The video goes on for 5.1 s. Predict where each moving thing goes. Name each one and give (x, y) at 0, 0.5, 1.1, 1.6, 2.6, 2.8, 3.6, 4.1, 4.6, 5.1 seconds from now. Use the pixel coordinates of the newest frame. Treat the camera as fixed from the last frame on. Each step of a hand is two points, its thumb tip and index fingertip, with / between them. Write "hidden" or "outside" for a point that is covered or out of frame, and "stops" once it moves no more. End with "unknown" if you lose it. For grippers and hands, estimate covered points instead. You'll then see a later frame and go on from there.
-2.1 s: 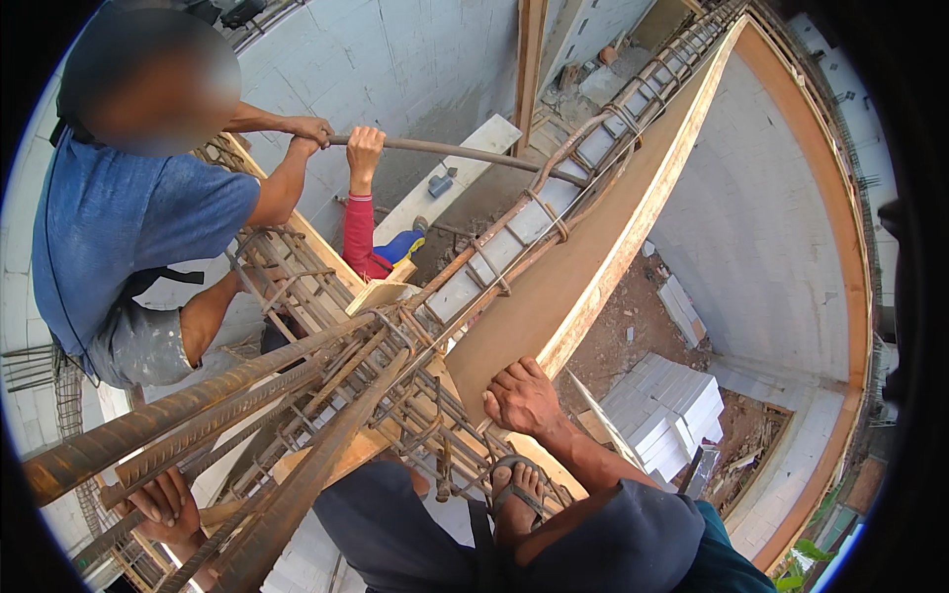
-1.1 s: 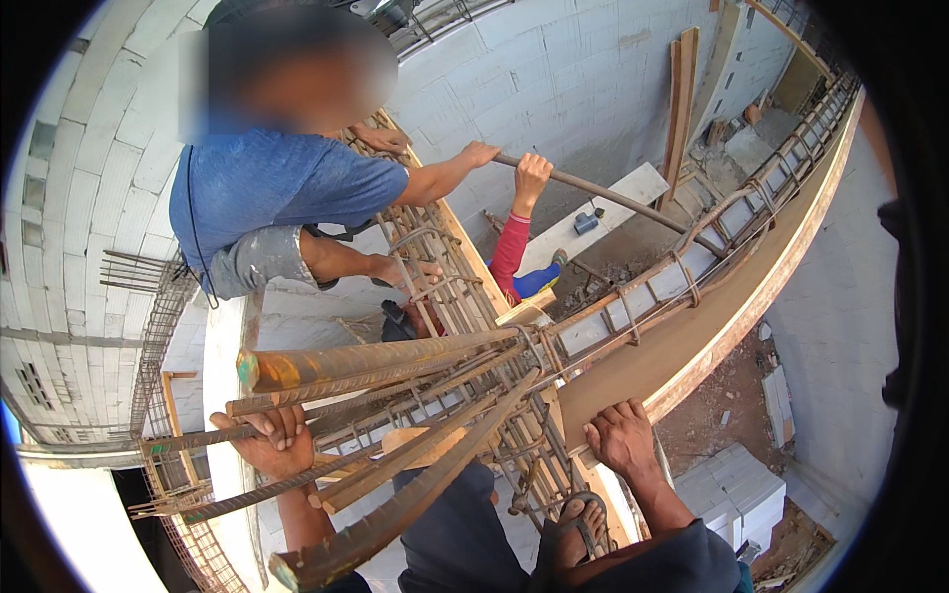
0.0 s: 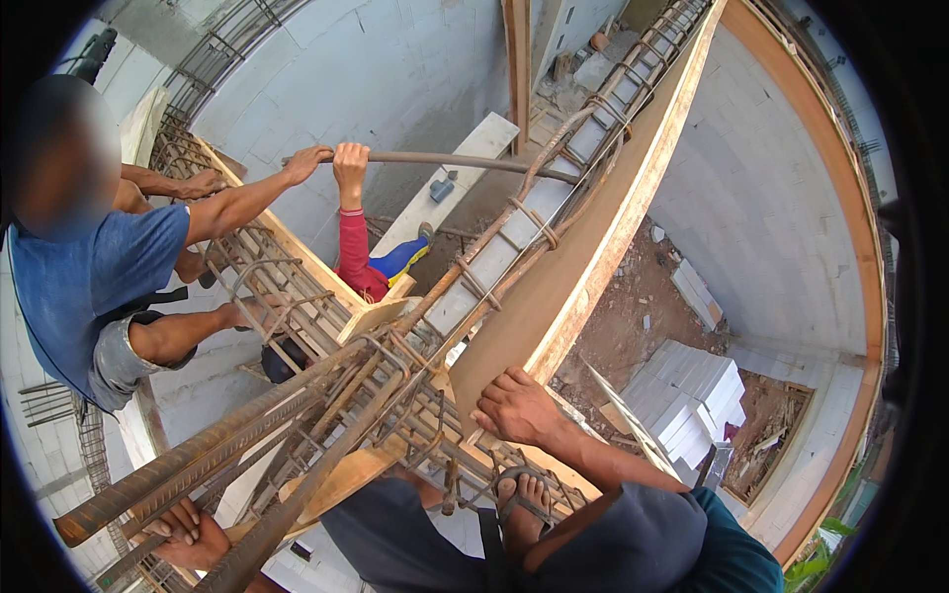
left hand: (131, 530)/(165, 533) (125, 494)/(155, 494) (122, 391)/(157, 411) (108, 502)/(141, 513) (125, 522)/(150, 515) (127, 525)/(154, 526) (105, 510)/(130, 504) (115, 505)/(146, 498) (129, 515)/(163, 510) (131, 537)/(156, 531)
right hand: (478, 416)/(484, 402) (503, 411)/(501, 388) (659, 545)/(678, 532) (654, 512)/(674, 491) (607, 205)/(648, 200) (607, 204)/(651, 196) (594, 207)/(646, 200) (601, 211)/(647, 205) (640, 289)/(653, 276) (616, 167)/(617, 163)

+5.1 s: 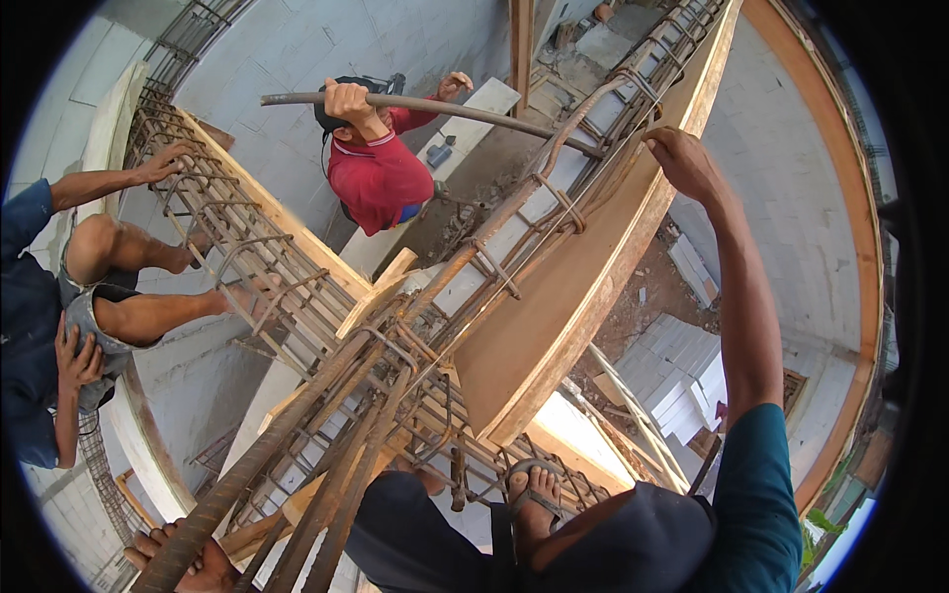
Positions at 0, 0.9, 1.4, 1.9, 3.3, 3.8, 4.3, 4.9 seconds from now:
right hand: (649, 148)/(650, 143) (589, 184)/(593, 181) (585, 177)/(596, 175) (571, 180)/(586, 179) (571, 185)/(586, 180) (566, 185)/(579, 179) (561, 185)/(576, 173) (564, 184)/(590, 185)

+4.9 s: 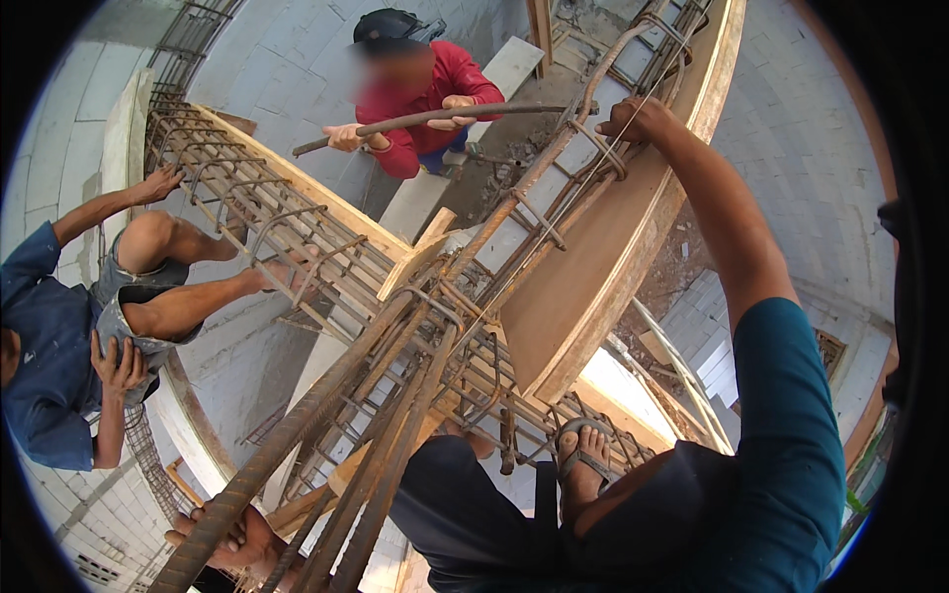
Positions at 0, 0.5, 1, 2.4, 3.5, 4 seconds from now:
claw hammer with dark grip: hidden hidden hidden (700, 452) (584, 45) (491, 126)
left hand: (176, 533)/(199, 528) (169, 522)/(212, 540) (172, 465)/(211, 475) (167, 508)/(196, 515) (164, 526)/(201, 529) (174, 527)/(204, 521)
right hand: (599, 132)/(626, 132) (645, 139)/(651, 116) (716, 356)/(721, 333) (654, 478)/(651, 473) (618, 61)/(623, 56) (470, 100)/(470, 110)

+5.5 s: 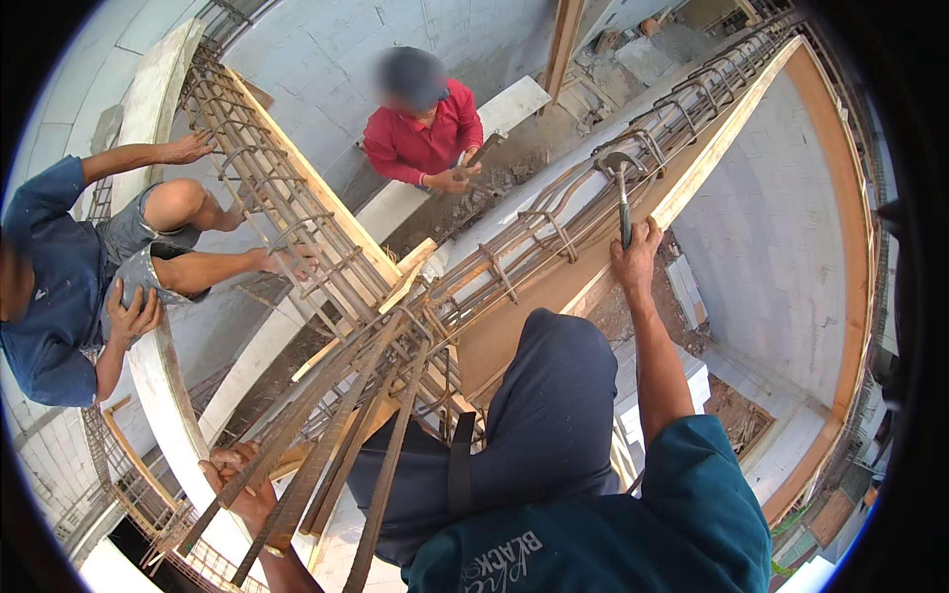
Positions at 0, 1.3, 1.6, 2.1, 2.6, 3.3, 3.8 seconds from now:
claw hammer with dark grip: (623, 200) (621, 190) (611, 185) (617, 189) (605, 185) (602, 192) (591, 200)
left hand: (196, 460)/(235, 467) (217, 468)/(227, 476) (214, 470)/(222, 473) (203, 469)/(213, 469) (197, 471)/(209, 466) (201, 491)/(206, 475) (212, 485)/(215, 471)
right hand: (618, 244)/(631, 224) (588, 193)/(612, 203) (597, 192)/(611, 201) (607, 183)/(614, 196) (593, 181)/(599, 193) (591, 185)/(597, 196) (594, 183)/(586, 190)

